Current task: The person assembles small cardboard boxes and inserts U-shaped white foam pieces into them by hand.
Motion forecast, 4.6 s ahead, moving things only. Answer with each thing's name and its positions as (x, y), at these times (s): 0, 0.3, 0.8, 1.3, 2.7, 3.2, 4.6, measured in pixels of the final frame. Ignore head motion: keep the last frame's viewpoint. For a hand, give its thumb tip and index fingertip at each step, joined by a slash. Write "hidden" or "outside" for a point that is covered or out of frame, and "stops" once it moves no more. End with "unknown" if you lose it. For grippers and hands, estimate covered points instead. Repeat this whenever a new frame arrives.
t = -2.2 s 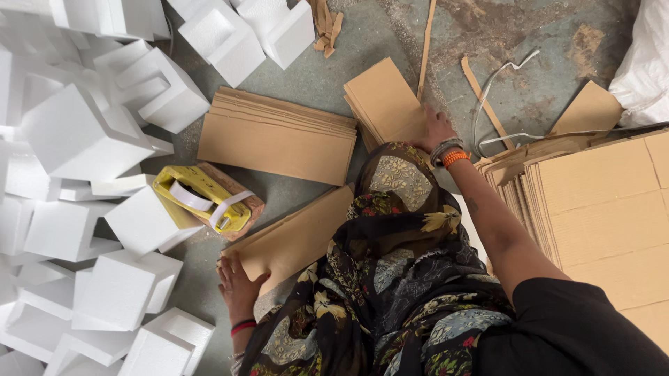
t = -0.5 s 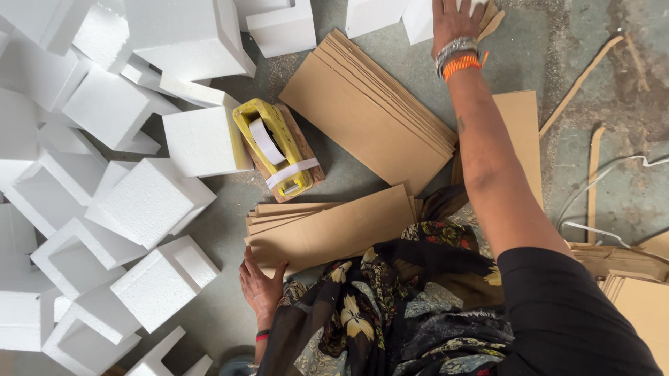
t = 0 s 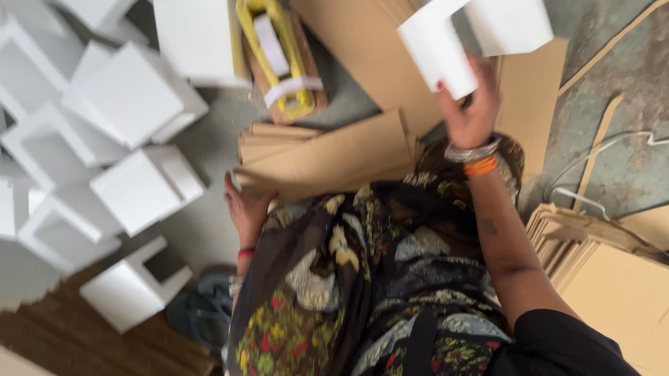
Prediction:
U-shaped white foam piece: (470, 31) (362, 134) (337, 164) (321, 168) (319, 164) (322, 169) (320, 178)
long brown cardboard strip: (322, 159) (307, 168) (299, 170) (343, 167) (330, 193) (324, 176) (325, 185)
left hand: (276, 193)/(225, 174) (264, 190)/(221, 176) (256, 188)/(237, 184) (295, 177)/(281, 170) (318, 195)/(280, 163) (313, 195)/(281, 168) (302, 172)/(284, 153)
right hand: (441, 83)/(462, 56) (373, 189)/(364, 161) (373, 202)/(353, 192) (351, 196)/(351, 189) (344, 186)/(359, 139) (345, 196)/(359, 153) (336, 166)/(344, 136)

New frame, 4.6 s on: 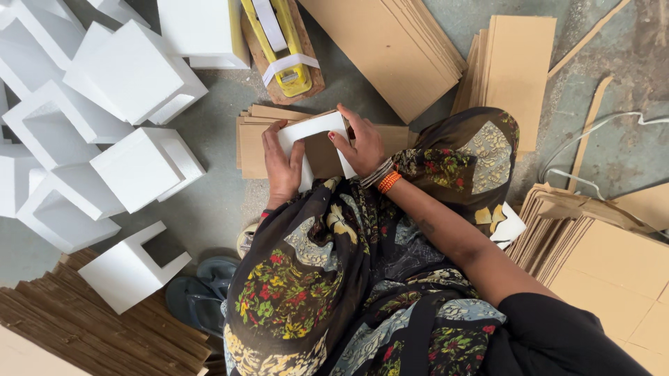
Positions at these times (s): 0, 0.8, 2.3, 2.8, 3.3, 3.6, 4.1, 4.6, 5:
U-shaped white foam piece: (317, 146) (319, 145) (317, 145) (316, 146) (318, 139) (301, 149) (296, 145) (292, 143) (285, 119)
long brown cardboard strip: (322, 155) (325, 154) (324, 155) (319, 155) (279, 129) (280, 115) (307, 176) (305, 179) (301, 170)
left hand: (299, 141)/(282, 121) (304, 143)/(287, 128) (311, 151)/(269, 126) (320, 172)/(273, 135) (298, 169)/(271, 131) (291, 146)/(279, 116) (290, 133)/(281, 99) (276, 127)/(274, 92) (261, 107)/(258, 54)
right hand: (333, 135)/(341, 105) (333, 137)/(343, 105) (331, 136)/(341, 107) (331, 136)/(343, 111) (336, 124)/(347, 106) (328, 135)/(335, 127) (326, 139)/(326, 140) (336, 163)/(320, 141) (326, 166)/(324, 117)

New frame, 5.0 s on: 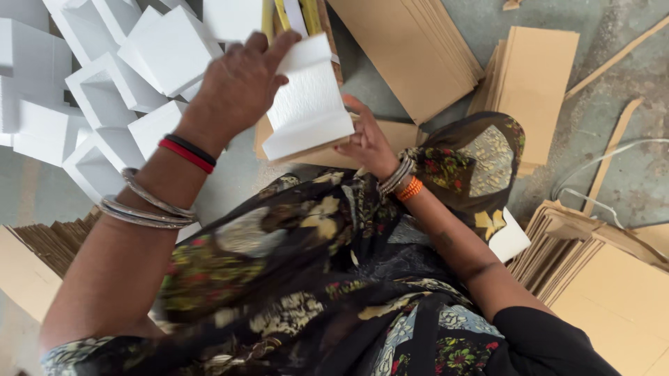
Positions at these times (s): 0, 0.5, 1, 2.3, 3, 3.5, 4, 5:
U-shaped white foam piece: (305, 100) (317, 134) (314, 135) (324, 135) (328, 129) (328, 127) (327, 127) (320, 130)
long brown cardboard strip: (314, 149) (320, 167) (318, 166) hidden hidden hidden hidden hidden
short orange-brown cardboard strip: (536, 92) (536, 92) (536, 92) (536, 92) (548, 94) (554, 90) (536, 17) (332, 66)
flat brown cardboard strip: (340, 146) (340, 146) (340, 146) (325, 167) (333, 177) stops
left hand: (283, 84)/(286, 35) (307, 120)/(306, 94) (303, 125)/(297, 100) (310, 123)/(301, 102) (311, 119)/(302, 96) (310, 118)/(302, 95) (311, 115)/(304, 93) (306, 118)/(301, 96)
right hand: (339, 150)/(343, 104) (335, 164)/(336, 144) (338, 163)/(340, 145) (363, 150)/(360, 130) (552, 95)/(567, 23) (549, 88)/(585, 20) (566, 47)/(589, 28) (379, 88)/(375, 71)

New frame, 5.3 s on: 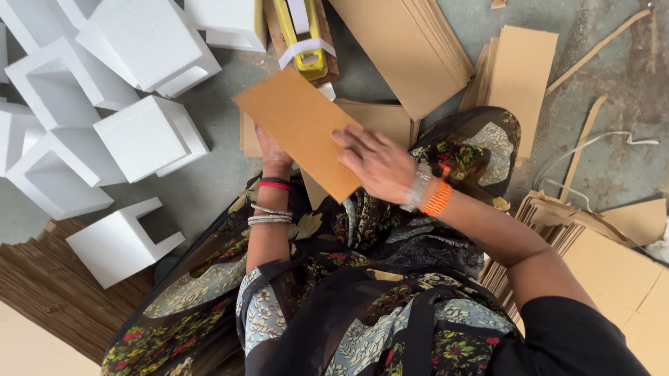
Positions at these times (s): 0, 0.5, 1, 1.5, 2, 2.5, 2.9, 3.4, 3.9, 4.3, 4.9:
U-shaped white foam piece: (325, 94) (312, 131) (300, 163) (318, 133) (317, 130) (316, 126) (317, 124) (320, 123) (319, 124) (315, 115) (317, 116)
long brown cardboard strip: hidden hidden hidden (321, 112) (318, 94) (322, 142) (312, 86) (323, 141) (323, 142) (318, 132) (321, 133)
short orange-brown cardboard strip: (305, 133) (306, 114) (315, 110) (300, 138) (312, 137) (317, 126) (317, 125) (321, 124) (320, 124) (316, 114) (317, 118)
left hand: (299, 114)/(293, 109) (294, 115)/(290, 109) (291, 118)/(292, 101) (314, 116)/(307, 96) (300, 124)/(293, 99) (301, 118)/(289, 96) (303, 112)/(287, 94) (300, 113)/(286, 95) (301, 113)/(285, 94) (293, 104)/(283, 87) (297, 107)/(286, 88)
right hand: (358, 165)/(347, 152) (333, 170)/(322, 149) (304, 183)/(313, 160) (285, 167)/(299, 142) (321, 134)/(332, 130) (325, 112)/(330, 87) (323, 109)/(338, 75) (338, 108)/(351, 80) (338, 155)/(336, 133) (332, 148)/(331, 125) (324, 98)/(327, 63)

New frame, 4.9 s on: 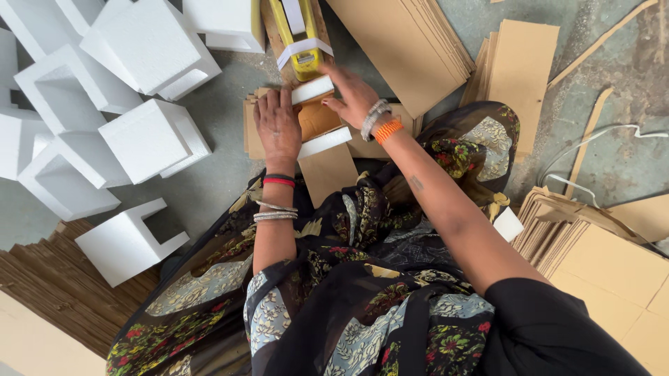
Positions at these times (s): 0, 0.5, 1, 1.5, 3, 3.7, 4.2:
U-shaped white foam piece: (318, 117) (320, 126) (322, 126) (321, 124) (324, 143) (329, 128) (330, 117)
long brown cardboard strip: (322, 134) (324, 141) (326, 141) (325, 138) (328, 156) (333, 144) (332, 135)
short orange-brown cardboard strip: (318, 119) (321, 126) (322, 125) (322, 125) (326, 142) (329, 128) (322, 125)
left hand: (298, 108)/(287, 89) (305, 111)/(295, 90) (305, 110)/(296, 91) (306, 110)/(298, 88) (309, 132)/(304, 108) (311, 115)/(300, 93) (311, 109)/(302, 87)
right hand: (325, 99)/(327, 63) (328, 97)/(321, 75) (317, 74)/(321, 78) (327, 111)/(330, 112) (327, 98)/(344, 67) (349, 69)/(334, 59) (321, 118)/(322, 118)

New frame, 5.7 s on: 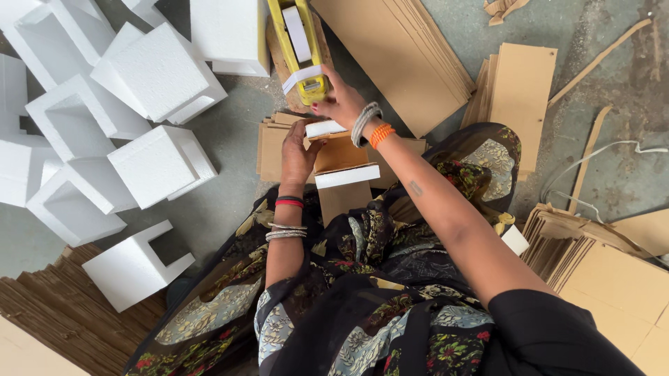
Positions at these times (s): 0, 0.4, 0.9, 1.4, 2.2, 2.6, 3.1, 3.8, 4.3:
U-shaped white foam piece: (340, 155) (340, 158) (343, 162) (354, 155) (327, 159) (323, 148) (326, 149) (326, 149) (330, 157)
long brown cardboard strip: (344, 168) (345, 170) (348, 176) (359, 171) (333, 170) (328, 162) (330, 163) (331, 163) (334, 170)
short orange-brown cardboard strip: (340, 155) (339, 158) (343, 161) (351, 154) (330, 155) (326, 147) (326, 149) (327, 148) (331, 156)
flat brown cardboard strip: (345, 198) (345, 198) (345, 198) (345, 198) (368, 161) (357, 164) stops
left hand: (324, 141)/(314, 121) (324, 144)/(313, 124) (323, 151)/(310, 136) (320, 153)/(306, 142) (304, 147)/(305, 120) (302, 138)/(305, 111) (306, 135)/(303, 110) (305, 135)/(303, 112) (309, 143)/(310, 121)
right hand: (315, 106)/(325, 63) (315, 110)/(323, 64) (332, 127)/(339, 102) (352, 144)/(353, 121) (361, 199)/(364, 181) (316, 66)/(320, 71) (334, 141)/(332, 140) (340, 117)/(342, 84) (321, 101)/(326, 64)

